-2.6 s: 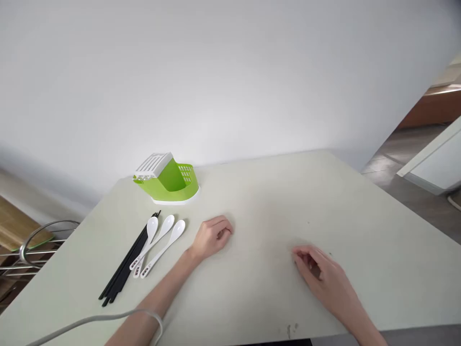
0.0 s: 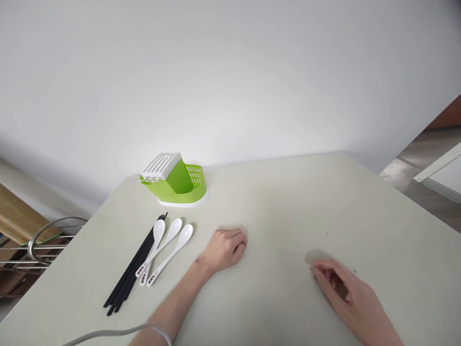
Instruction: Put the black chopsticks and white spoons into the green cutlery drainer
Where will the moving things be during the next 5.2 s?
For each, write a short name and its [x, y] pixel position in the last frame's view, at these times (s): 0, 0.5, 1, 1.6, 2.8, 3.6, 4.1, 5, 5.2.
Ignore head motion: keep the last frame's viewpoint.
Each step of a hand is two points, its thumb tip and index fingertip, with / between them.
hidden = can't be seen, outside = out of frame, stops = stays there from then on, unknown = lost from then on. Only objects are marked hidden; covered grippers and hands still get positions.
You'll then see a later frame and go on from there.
green cutlery drainer: [176, 183] [176, 183] [176, 183] [176, 183] [177, 181] [211, 189] [211, 189] [215, 190] [215, 190]
left hand: [238, 242]/[242, 249] [236, 230]/[243, 224] [213, 216]/[208, 200] [210, 216]/[203, 200] [205, 214]/[202, 203] [233, 231]/[239, 214] [201, 210]/[186, 189] [205, 212]/[196, 191] [205, 211]/[196, 191]

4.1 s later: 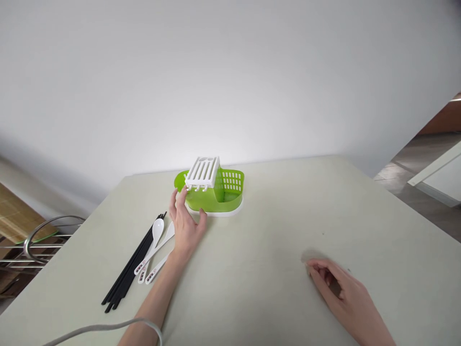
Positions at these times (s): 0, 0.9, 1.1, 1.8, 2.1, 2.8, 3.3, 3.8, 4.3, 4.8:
green cutlery drainer: [210, 189] [215, 190] [214, 190] [223, 193] [238, 197] [266, 210] [276, 217] stops
left hand: [201, 209]/[187, 189] [204, 211]/[196, 191] [204, 211]/[196, 190] [206, 213]/[205, 196] [218, 223]/[222, 205] [236, 248]/[246, 226] [239, 247]/[237, 231] [226, 223]/[223, 212] [205, 226]/[207, 222] [138, 240]/[135, 243]

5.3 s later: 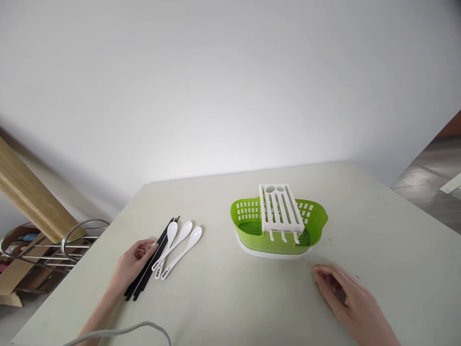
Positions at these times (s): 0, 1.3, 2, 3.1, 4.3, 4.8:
pair of black chopsticks: [149, 260] [150, 240] [154, 210] [190, 230] [231, 197] [236, 203]
left hand: [158, 244]/[154, 244] [149, 240]/[148, 245] [161, 215]/[157, 209] [200, 237]/[196, 232] [237, 196]/[232, 201] [241, 196]/[234, 196]

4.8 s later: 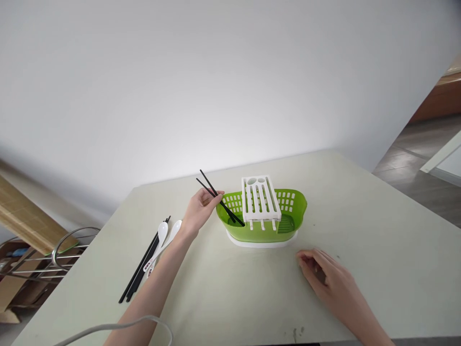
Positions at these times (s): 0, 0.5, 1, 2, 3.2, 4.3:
pair of black chopsticks: [221, 201] [220, 199] [166, 189] [236, 267] [232, 264] [230, 263]
left hand: [226, 193]/[220, 194] [220, 185]/[224, 188] [149, 174]/[161, 175] [213, 232]/[227, 227] [212, 236]/[226, 235] [214, 242]/[217, 255]
right hand: [302, 262]/[299, 264] [302, 261]/[299, 264] [301, 261]/[299, 264] [263, 298]/[242, 301] [262, 300]/[272, 328] [268, 295]/[265, 328]

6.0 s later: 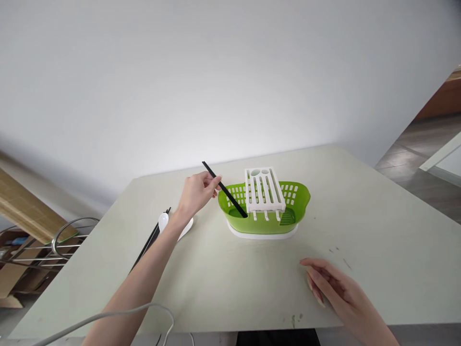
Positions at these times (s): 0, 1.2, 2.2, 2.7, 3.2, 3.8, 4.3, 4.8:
pair of black chopsticks: hidden [141, 255] [144, 248] [133, 240] [119, 216] [197, 227] [202, 234] [244, 246]
left hand: [225, 175]/[217, 190] [151, 228]/[148, 230] [152, 232]/[147, 233] [134, 241]/[135, 243] [119, 215]/[116, 211] [204, 234]/[204, 231] [209, 239]/[210, 237] [240, 237]/[242, 236]
right hand: [312, 268]/[299, 267] [310, 273]/[301, 272] [310, 273]/[301, 272] [310, 273]/[300, 272] [309, 273]/[300, 272] [308, 273]/[300, 269] [307, 273]/[299, 269] [276, 298]/[261, 296]

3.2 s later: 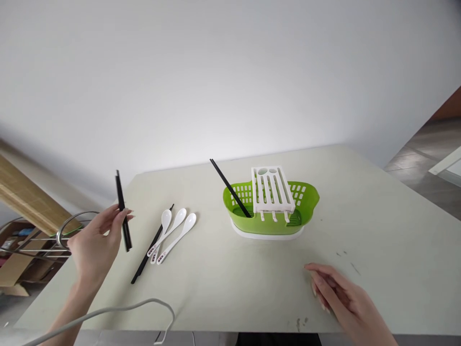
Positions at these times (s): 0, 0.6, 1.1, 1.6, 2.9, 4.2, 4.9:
pair of black chopsticks: [123, 211] [203, 225] [207, 233] [250, 247] [249, 252] [200, 184] [224, 189]
left hand: [124, 211]/[120, 206] [211, 233]/[210, 230] [216, 238]/[216, 236] [248, 237]/[249, 236] [245, 243]/[245, 249] [183, 163]/[182, 169] [218, 170]/[216, 178]
right hand: [316, 276]/[307, 274] [316, 276]/[306, 272] [315, 276]/[305, 271] [284, 301]/[266, 298] [281, 298]/[284, 317] [284, 293]/[281, 307] [285, 294]/[282, 310]

